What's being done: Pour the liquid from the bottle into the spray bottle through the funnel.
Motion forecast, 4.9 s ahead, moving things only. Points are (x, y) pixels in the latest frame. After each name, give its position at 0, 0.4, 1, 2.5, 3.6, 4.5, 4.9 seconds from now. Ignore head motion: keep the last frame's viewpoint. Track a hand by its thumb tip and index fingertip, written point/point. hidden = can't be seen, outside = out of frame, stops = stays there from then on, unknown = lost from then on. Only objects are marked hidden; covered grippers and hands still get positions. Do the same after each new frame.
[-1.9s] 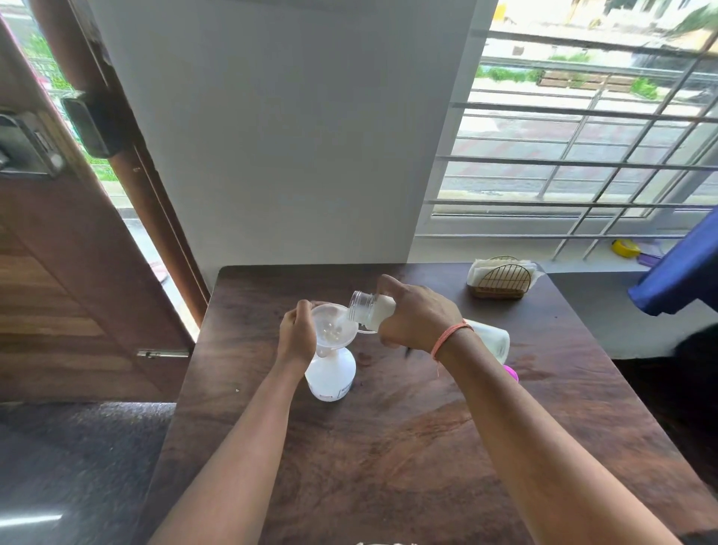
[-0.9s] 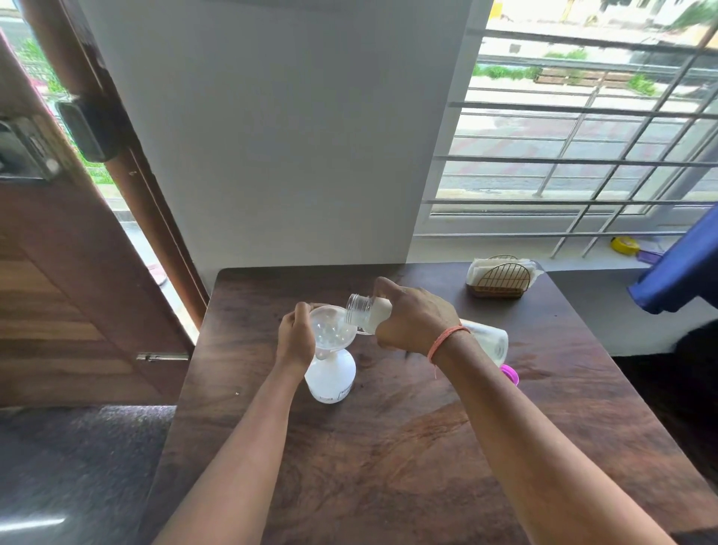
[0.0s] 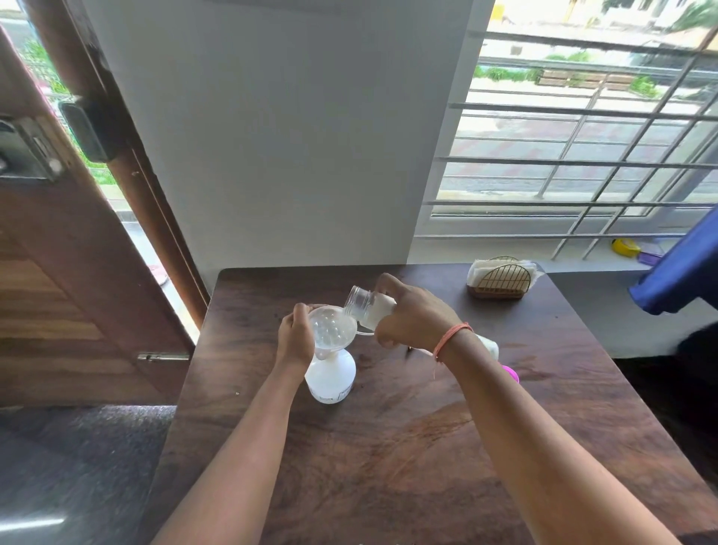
clear plastic bottle: (420, 329) (413, 329) (413, 332) (428, 322) (407, 279) (397, 261) (408, 288)
right hand: (384, 332)/(378, 301) (386, 333)/(379, 297) (385, 331)/(378, 299) (388, 320)/(374, 293) (386, 316)/(360, 299) (370, 296)/(349, 281) (365, 320)/(360, 288)

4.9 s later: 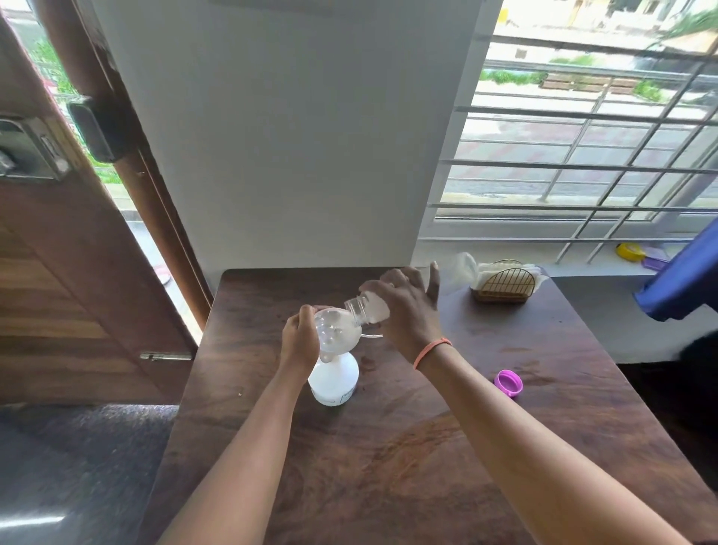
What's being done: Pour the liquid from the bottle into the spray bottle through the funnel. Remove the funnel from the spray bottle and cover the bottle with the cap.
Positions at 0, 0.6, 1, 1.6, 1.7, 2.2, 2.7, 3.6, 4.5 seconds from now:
clear plastic bottle: (413, 291) (407, 343) (407, 347) stops
white funnel: (337, 331) (335, 331) (329, 316) (337, 327) (336, 327) (318, 317) (302, 325) (480, 350) (470, 375)
pink bottle cap: (508, 383) (508, 383) (508, 383) (508, 383) (508, 383) (508, 383) (508, 383) (508, 383) (525, 365)
left hand: (311, 311)/(338, 312) (306, 313)/(334, 311) (297, 300)/(325, 302) (312, 297)/(337, 313) (315, 299)/(337, 315) (298, 297)/(322, 308) (282, 319)/(316, 316) (458, 335)/(463, 348) (488, 367)/(451, 361)
right hand: (369, 323)/(364, 291) (388, 342)/(417, 313) (393, 369)/(405, 338) (395, 396)/(412, 364) (394, 392)/(412, 361) (394, 387)/(408, 365) (399, 391)/(406, 370) (503, 380)/(498, 361) (512, 354)/(519, 357)

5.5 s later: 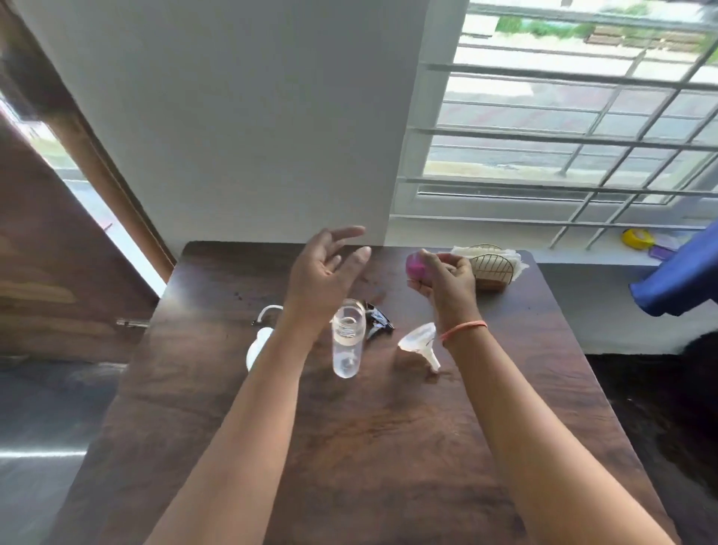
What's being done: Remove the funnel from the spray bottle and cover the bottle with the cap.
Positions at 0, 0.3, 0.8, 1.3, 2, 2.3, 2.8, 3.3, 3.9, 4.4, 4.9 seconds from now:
clear plastic bottle: (348, 340) (348, 340) (343, 344) (344, 339) (345, 339) (346, 339) (345, 339) (344, 339) (383, 261) (410, 247) (407, 251)
pink bottle cap: (418, 266) (343, 278) (344, 310) (341, 313) (352, 312) (348, 313) (345, 313) (348, 312) (377, 231) (419, 220) (412, 224)
black spray nozzle with tube: (376, 321) (376, 321) (376, 321) (376, 321) (376, 321) (376, 321) (376, 321) (376, 321) (376, 321) (373, 311) (376, 299)
left hand: (368, 251)/(366, 233) (328, 308)/(317, 268) (362, 342)/(356, 307) (366, 338)/(355, 309) (366, 336)/(358, 307) (366, 341)/(356, 304) (370, 333)/(355, 306) (369, 334)/(355, 312) (407, 257)/(389, 243) (365, 317)/(360, 300) (364, 309)/(366, 293)
right hand: (419, 254)/(435, 257) (335, 276)/(351, 272) (340, 324)/(326, 300) (338, 284)/(374, 316) (343, 273)/(361, 290) (343, 331)/(336, 297) (317, 322)/(348, 301) (326, 319)/(349, 301) (369, 291)/(385, 267) (394, 259)/(411, 246) (394, 273)/(420, 251)

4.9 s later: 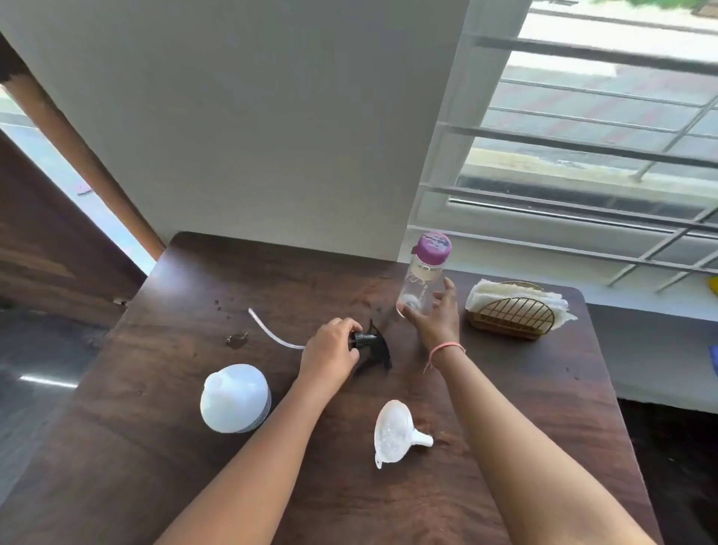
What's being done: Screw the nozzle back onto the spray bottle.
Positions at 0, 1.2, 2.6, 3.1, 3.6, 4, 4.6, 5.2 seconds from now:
clear plastic bottle: (422, 281) (403, 291) stops
white spray bottle: (236, 399) (236, 399) (236, 399) (234, 411) (238, 410) (241, 406) (257, 396) (271, 403)
black spray nozzle with tube: (370, 343) (314, 301) (141, 368) (169, 394) (166, 394) (162, 390) (189, 386) (206, 402)
left hand: (355, 350)/(361, 329) (198, 309)/(204, 304) (220, 397)/(226, 383) (213, 407)/(223, 382) (226, 402)/(222, 391) (230, 400)/(234, 389) (246, 433)/(255, 365) (256, 441)/(265, 360)
right hand: (400, 308)/(439, 282) (332, 268)/(335, 273) (183, 357)/(188, 324) (190, 392)/(198, 375) (199, 382)/(206, 370) (211, 387)/(202, 369) (219, 380)/(226, 370) (224, 405)/(235, 382)

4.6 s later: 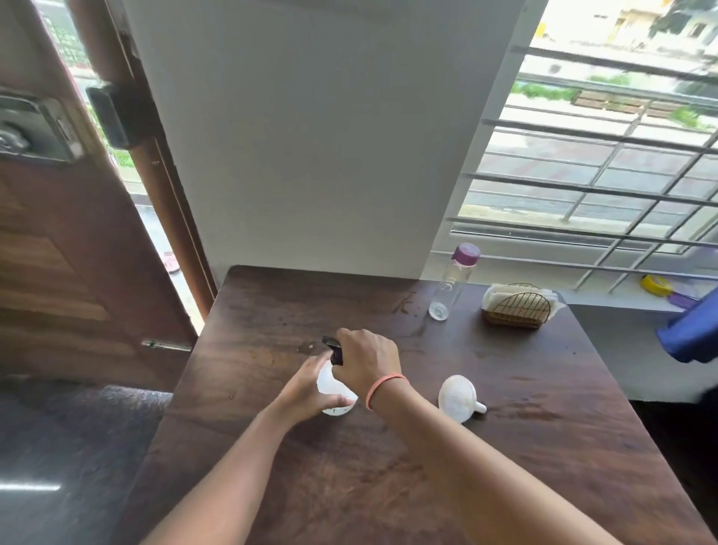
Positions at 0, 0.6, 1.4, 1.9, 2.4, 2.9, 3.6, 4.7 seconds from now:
white spray bottle: (335, 389) (346, 396) (356, 389) (371, 393) (386, 377) (379, 397) (382, 397) (374, 409)
black spray nozzle with tube: (334, 348) (348, 359) (359, 348) (374, 350) (393, 340) (383, 355) (387, 354) (377, 369)
left hand: (353, 403)/(344, 354) (364, 407)/(346, 352) (368, 390)/(338, 363) (394, 390)/(381, 365) (395, 401)/(362, 359) (395, 388)/(392, 373) (399, 384)/(390, 367) (399, 399)/(375, 353)
right hand: (340, 353)/(341, 347) (346, 372)/(348, 356) (362, 351)/(365, 345) (375, 358)/(371, 342) (391, 345)/(398, 340) (378, 362)/(386, 351) (382, 362)/(391, 352) (378, 383)/(374, 366)

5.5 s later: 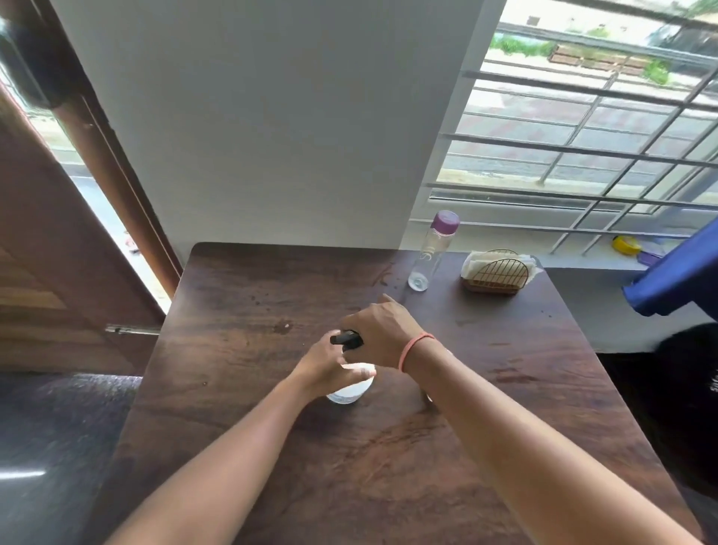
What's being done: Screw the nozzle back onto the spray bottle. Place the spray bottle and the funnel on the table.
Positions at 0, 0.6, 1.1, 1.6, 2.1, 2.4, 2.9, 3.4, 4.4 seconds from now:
white funnel: (426, 381) (426, 381) (445, 363) (367, 266) (326, 280) stops
white spray bottle: (350, 380) (348, 380) (343, 356) (343, 349) (343, 346) (342, 344) (400, 383) (574, 526) outside
black spray nozzle with tube: (348, 339) (340, 343) (343, 321) (337, 323) (337, 326) (339, 320) (422, 348) (539, 412) (707, 530)
left hand: (376, 373)/(363, 355) (359, 366)/(348, 350) (353, 332)/(337, 334) (350, 330)/(339, 326) (349, 329)/(337, 322) (350, 326)/(336, 321) (418, 399)/(387, 364) (498, 492)/(499, 457) (451, 462)/(456, 452)
right hand: (345, 345)/(356, 339) (332, 350)/(349, 340) (444, 359)/(451, 352) (380, 274)/(367, 259) (339, 279)/(333, 268) (372, 310)/(366, 285) (397, 339)/(412, 328) (514, 404)/(532, 431) (672, 517)/outside

